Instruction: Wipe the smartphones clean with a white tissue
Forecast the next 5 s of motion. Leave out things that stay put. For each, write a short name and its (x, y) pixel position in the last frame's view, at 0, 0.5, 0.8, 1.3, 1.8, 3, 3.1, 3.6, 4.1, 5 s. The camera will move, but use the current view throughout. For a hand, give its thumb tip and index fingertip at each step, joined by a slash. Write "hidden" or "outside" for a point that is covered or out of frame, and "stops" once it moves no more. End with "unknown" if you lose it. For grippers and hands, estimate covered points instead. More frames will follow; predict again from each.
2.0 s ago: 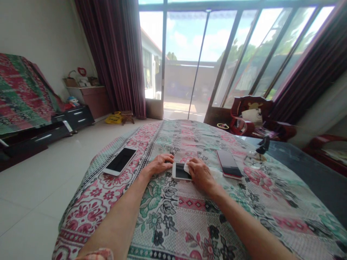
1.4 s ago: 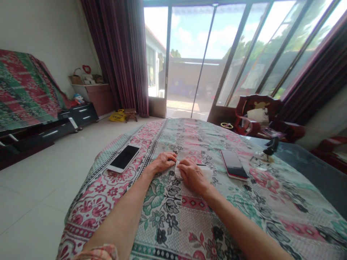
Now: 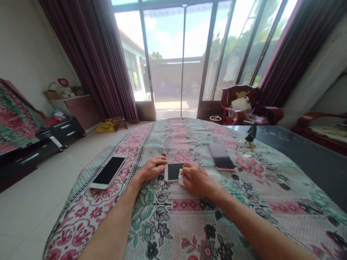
white tissue: (182, 179) (193, 170) (192, 167) (193, 169) (196, 174) (188, 170) (188, 170) (196, 181) stops
white smartphone: (179, 173) (183, 172) (182, 171) (175, 171) (178, 171) (171, 161) (170, 161) (171, 161) stops
left hand: (165, 167)/(168, 164) (175, 176)/(174, 162) (179, 182)/(180, 163) (169, 180)/(174, 164) (187, 182)/(189, 165) (177, 168)/(178, 152) (177, 168)/(177, 152) (178, 169)/(179, 153) stops
right hand: (186, 176)/(183, 180) (195, 167)/(194, 173) (194, 164)/(192, 168) (195, 163)/(194, 167) (195, 165)/(195, 168) (188, 161)/(185, 164) stops

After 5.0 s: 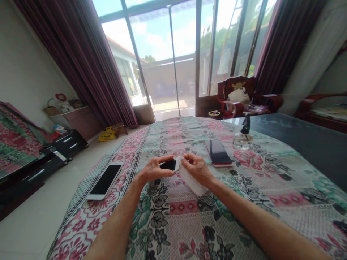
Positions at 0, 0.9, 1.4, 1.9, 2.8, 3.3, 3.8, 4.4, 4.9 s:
white tissue: (192, 181) (191, 186) (199, 178) (195, 180) (199, 182) (221, 172) (188, 168) (189, 179) (188, 186)
white smartphone: (166, 166) (165, 166) (169, 172) (167, 172) (161, 192) (169, 177) (165, 174) (163, 173) (160, 172)
left hand: (172, 173)/(174, 157) (172, 173)/(173, 156) (177, 185)/(181, 164) (153, 168)/(152, 169) (176, 180)/(168, 169) (174, 187)/(180, 166) (173, 184)/(175, 165) (171, 182)/(177, 165) (169, 177)/(173, 163)
right hand: (181, 160)/(181, 162) (181, 164)/(179, 167) (189, 157)/(187, 158) (186, 163)/(184, 165) (187, 167)/(188, 173) (190, 162)/(190, 165) (189, 164)/(189, 167) (183, 161)/(179, 162) (178, 166)/(173, 167)

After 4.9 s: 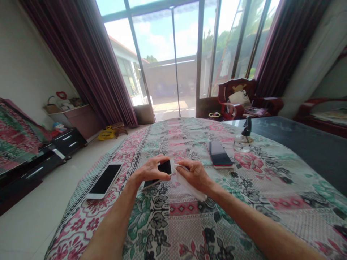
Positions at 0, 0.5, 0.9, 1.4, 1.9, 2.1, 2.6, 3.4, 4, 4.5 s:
white tissue: (189, 187) (192, 186) (194, 183) (194, 185) (194, 185) (195, 178) (183, 172) (200, 207) stops
white smartphone: (161, 173) (163, 173) (166, 175) (167, 176) (166, 175) (167, 175) (167, 173) (168, 171) (171, 164) (170, 168)
left hand: (170, 178)/(174, 163) (170, 178)/(176, 164) (174, 184)/(181, 167) (175, 183)/(179, 167) (175, 182)/(178, 167) (176, 184)/(177, 167) (171, 186)/(173, 167) (166, 183)/(167, 167) (175, 172)/(168, 162) (165, 162)/(166, 164)
right hand: (179, 167)/(174, 168) (180, 165)/(178, 167) (183, 161)/(182, 164) (182, 163)/(181, 166) (182, 162)/(181, 165) (186, 156)/(184, 157) (184, 167)/(181, 170) (184, 185)/(182, 191) (181, 173)/(179, 178) (178, 170)/(178, 173)

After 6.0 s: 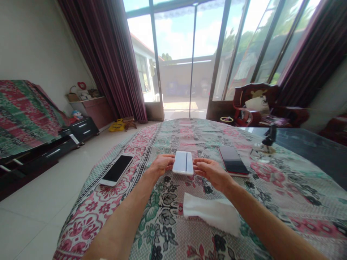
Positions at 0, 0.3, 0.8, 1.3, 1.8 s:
white smartphone: (183, 163) (181, 166) (186, 172) (187, 166) (186, 162)
left hand: (177, 163)/(178, 158) (176, 164)/(179, 160) (181, 183)/(193, 165) (177, 164)/(176, 161) (180, 163)/(181, 160)

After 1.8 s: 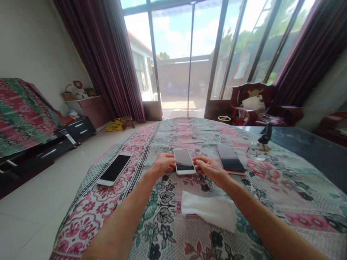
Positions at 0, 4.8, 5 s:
white smartphone: (184, 161) (230, 157) (230, 157)
left hand: (178, 162)/(179, 159) (125, 172)/(119, 162) (119, 179)/(110, 169)
right hand: (194, 161)/(191, 162) (179, 156)/(176, 154) (146, 158)/(142, 156)

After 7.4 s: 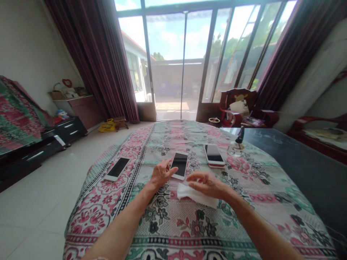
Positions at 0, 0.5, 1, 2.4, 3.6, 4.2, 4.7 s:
white tissue: (197, 195) (184, 194) (197, 169) (192, 171) (185, 175) (186, 176) (198, 176)
left hand: (176, 167)/(173, 160) (168, 164)/(171, 159) (178, 169)/(173, 168) (170, 178)/(171, 160) (171, 173)/(174, 160) stops
right hand: (191, 183)/(187, 183) (190, 192)/(185, 193) (187, 151)/(184, 149) (185, 156)/(180, 154) (175, 159)/(174, 162) (174, 159)/(174, 161) (185, 159)/(185, 162)

